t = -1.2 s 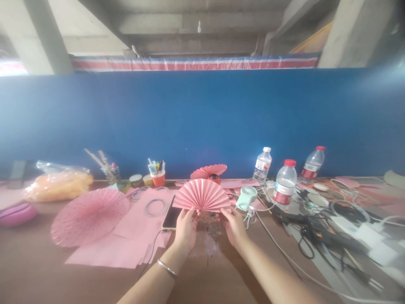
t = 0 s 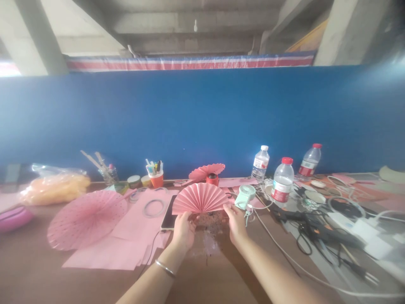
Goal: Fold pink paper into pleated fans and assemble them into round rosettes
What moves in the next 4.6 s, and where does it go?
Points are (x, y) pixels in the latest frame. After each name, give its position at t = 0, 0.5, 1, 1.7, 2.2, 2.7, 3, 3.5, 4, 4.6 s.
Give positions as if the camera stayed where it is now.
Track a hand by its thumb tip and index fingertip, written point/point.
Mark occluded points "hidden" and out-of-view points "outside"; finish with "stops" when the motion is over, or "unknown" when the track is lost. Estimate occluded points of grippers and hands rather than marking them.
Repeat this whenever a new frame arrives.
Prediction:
pink pleated paper fan: (201, 198) (197, 193) (212, 196) (212, 195) (213, 201) (218, 207) (217, 206) (214, 212) (184, 194) (206, 199)
left hand: (193, 211)/(190, 212) (192, 206)/(193, 205) (198, 207)/(198, 208) (191, 206)/(189, 211) (190, 205)/(190, 204) (200, 213)/(202, 205) (205, 216)/(208, 211) (198, 213)/(205, 208) (177, 202)/(175, 196) (199, 211)/(201, 204)
right hand: (224, 204)/(223, 209) (219, 208)/(219, 209) (220, 206)/(221, 206) (225, 204)/(228, 208) (227, 203)/(230, 206) (225, 204)/(227, 205) (223, 204)/(224, 205) (228, 203)/(225, 208) (226, 204)/(222, 210) (243, 198)/(241, 195)

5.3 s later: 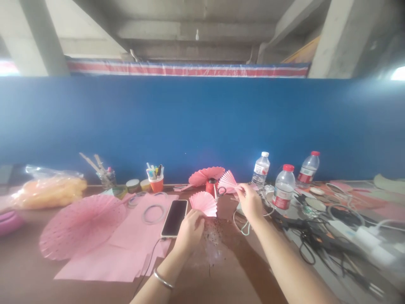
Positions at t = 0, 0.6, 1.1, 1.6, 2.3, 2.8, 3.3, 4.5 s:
pink pleated paper fan: (204, 203) (202, 203) (202, 203) (202, 203) (202, 203) (202, 203) (212, 210) (207, 205)
pink pleated paper fan: (228, 182) (220, 186) (209, 208) (212, 206) (218, 208) (214, 210) (239, 195) (225, 203)
left hand: (201, 220)/(207, 219) (208, 219)/(207, 211) (202, 212)/(200, 209) (198, 210)/(196, 210) (205, 232)/(208, 228) (209, 231)/(214, 233) (201, 211)/(209, 220) (204, 215)/(204, 211)
right hand: (237, 189)/(236, 187) (230, 198)/(233, 196) (217, 213)/(215, 214) (212, 217)/(214, 215) (217, 216)/(218, 212) (215, 217)/(211, 213) (230, 202)/(230, 200) (216, 210)/(216, 210)

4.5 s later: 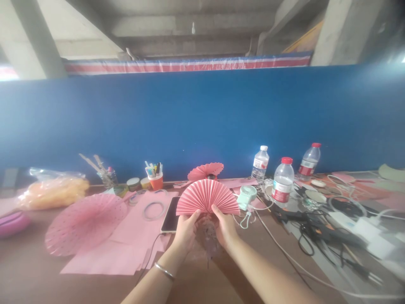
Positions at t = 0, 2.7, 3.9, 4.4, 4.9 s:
pink pleated paper fan: (193, 199) (178, 197) (213, 211) (212, 220) (213, 219)
pink pleated paper fan: (221, 198) (207, 200) (232, 196) stops
left hand: (201, 210)/(202, 207) (194, 207)/(190, 204) (209, 225)/(212, 228) unknown
right hand: (213, 205)/(213, 205) (213, 209)/(212, 204) (212, 215)/(211, 201) (208, 215)/(210, 200) (210, 213)/(211, 200)

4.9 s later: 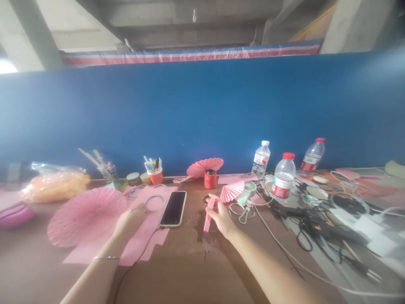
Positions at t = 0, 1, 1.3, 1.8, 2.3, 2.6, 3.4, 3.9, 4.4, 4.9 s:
pink pleated paper fan: (209, 215) (196, 208) (193, 213) stops
thin roll of double-sided tape: (154, 203) (176, 198) (187, 202) (188, 208) (180, 201) (187, 201) (184, 241) (195, 228) (188, 207) (184, 207)
left hand: (147, 212)/(147, 212) (176, 202)/(178, 204) (191, 206)/(192, 209) (196, 213)/(195, 218) (190, 208)/(190, 210) (192, 210)/(193, 211) (196, 214)/(201, 223) (197, 223)/(200, 239) (191, 215)/(193, 225) (190, 212)/(190, 223)
right hand: (208, 208)/(209, 196) (198, 212)/(199, 194) (194, 206)/(188, 204) (198, 212)/(193, 217) (191, 204)/(188, 203) (198, 190)/(197, 192) (195, 196)/(196, 199) (214, 185)/(216, 187) (202, 201)/(193, 199) (194, 211)/(189, 214)

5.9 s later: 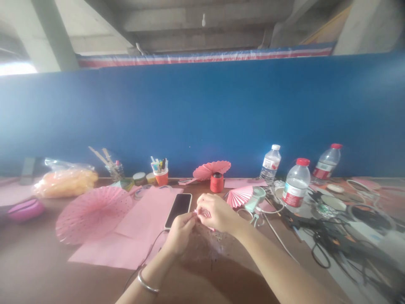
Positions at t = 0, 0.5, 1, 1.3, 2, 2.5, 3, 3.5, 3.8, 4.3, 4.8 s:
pink pleated paper fan: (206, 216) (206, 216) (206, 216) (206, 216) (203, 238) (205, 225) (202, 226) (197, 217) (195, 217) (200, 223) (204, 218)
thin roll of double-sided tape: (196, 214) (171, 212) (153, 210) (153, 214) stops
white strip of tape: hidden (231, 174) (222, 196) (222, 195) (200, 203) (211, 191) (219, 184) (215, 199) (208, 198) (208, 197) (211, 195)
right hand: (201, 215)/(199, 218) (228, 182)/(227, 170) (220, 209)/(221, 199) (220, 209)/(219, 196) (199, 213)/(197, 195) (210, 192)/(209, 188) (221, 184)/(222, 181) (207, 206)/(209, 195) (204, 208)/(205, 193) (208, 210)/(206, 195) (213, 208)/(207, 193)

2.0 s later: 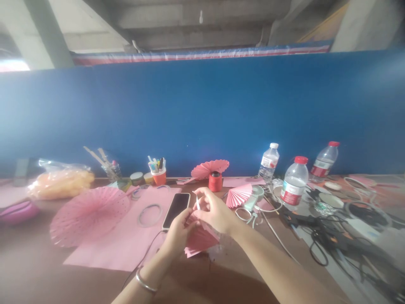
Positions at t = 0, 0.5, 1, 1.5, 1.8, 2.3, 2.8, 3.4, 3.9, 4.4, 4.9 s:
pink pleated paper fan: (201, 239) (202, 226) (197, 228) (193, 219) (190, 219) (195, 225) (200, 220) (200, 219) (205, 223) (205, 207) hidden
white strip of tape: (197, 203) (208, 190) (217, 184) (212, 199) (206, 198) (206, 197) (209, 195) (211, 197) (213, 198) (214, 195) (223, 188)
left hand: (200, 222)/(199, 219) (195, 217)/(195, 218) (191, 213)/(192, 214) (183, 207)/(184, 206) (183, 206)/(182, 203) (183, 207)/(183, 208) (182, 210)/(185, 209) (201, 225)/(206, 213) (206, 235)/(207, 231) (195, 208)/(199, 205) (218, 190)/(220, 185)
right hand: (196, 213)/(195, 195) (208, 192)/(206, 187) (219, 184)/(220, 180) (204, 206)/(207, 195) (202, 208)/(203, 193) (206, 210)/(204, 194) (211, 208)/(205, 192) (212, 212)/(207, 190) (211, 212)/(206, 192) (216, 194)/(217, 197) (222, 193)/(224, 191)

